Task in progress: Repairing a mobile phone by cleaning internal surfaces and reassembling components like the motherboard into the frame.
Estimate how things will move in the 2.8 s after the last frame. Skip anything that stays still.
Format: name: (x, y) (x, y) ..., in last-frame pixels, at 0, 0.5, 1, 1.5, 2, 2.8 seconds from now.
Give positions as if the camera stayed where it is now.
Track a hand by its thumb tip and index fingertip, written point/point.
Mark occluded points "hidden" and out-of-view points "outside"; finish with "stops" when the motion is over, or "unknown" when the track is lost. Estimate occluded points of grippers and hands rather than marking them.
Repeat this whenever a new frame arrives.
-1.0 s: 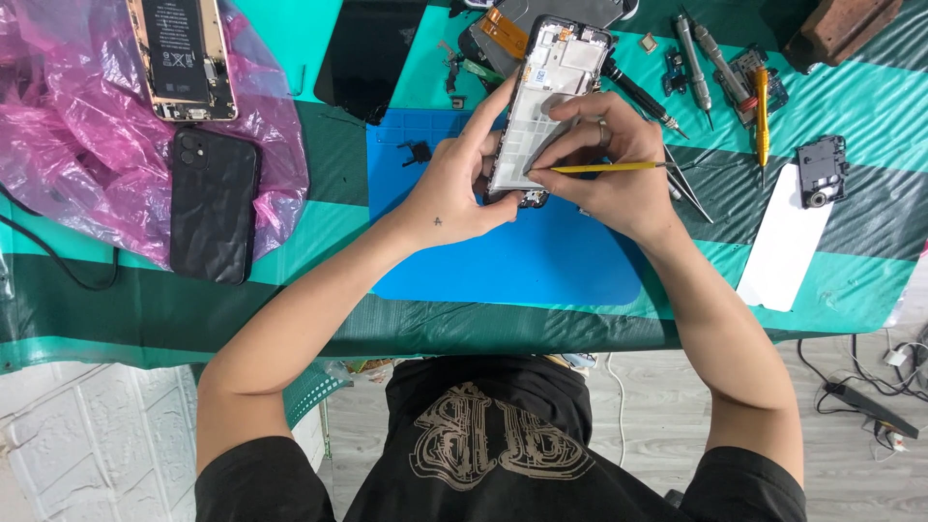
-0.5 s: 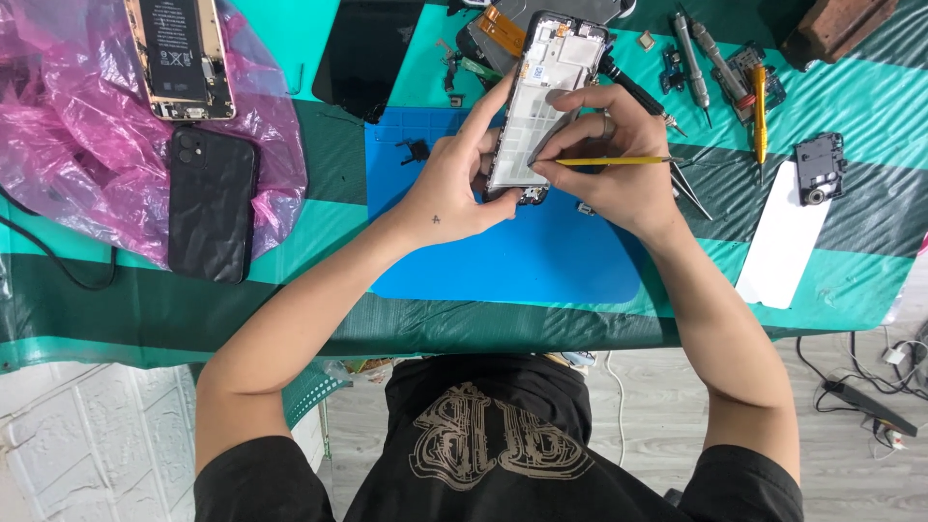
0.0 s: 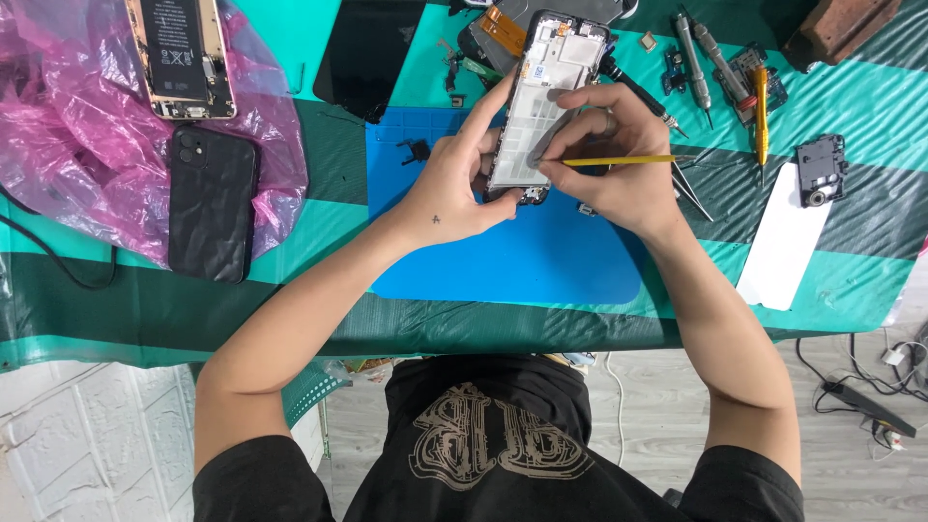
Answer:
thin yellow-handled scraping tool: (615, 161) (606, 170) stops
right hand: (537, 168)/(560, 110) (529, 172)/(552, 121) (529, 175)/(550, 125) (529, 177)/(546, 131) (529, 181)/(545, 139) (523, 182)/(539, 149)

